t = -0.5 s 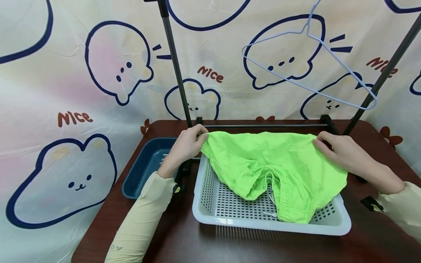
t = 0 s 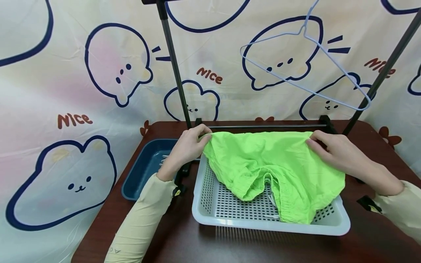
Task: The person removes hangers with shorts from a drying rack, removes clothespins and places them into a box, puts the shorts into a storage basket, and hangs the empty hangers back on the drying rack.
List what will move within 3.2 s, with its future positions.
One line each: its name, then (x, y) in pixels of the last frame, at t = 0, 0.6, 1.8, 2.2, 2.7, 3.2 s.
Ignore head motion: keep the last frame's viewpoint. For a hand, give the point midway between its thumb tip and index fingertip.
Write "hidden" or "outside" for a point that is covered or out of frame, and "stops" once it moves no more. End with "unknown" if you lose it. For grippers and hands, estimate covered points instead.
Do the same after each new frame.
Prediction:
neon green shorts: (274, 163) (275, 165) (276, 179) (274, 180) (271, 181) (270, 182)
left hand: (208, 136) (218, 143) (224, 189) (224, 192) (229, 201) unknown
right hand: (304, 144) (292, 152) (288, 183) (288, 185) (278, 187) unknown

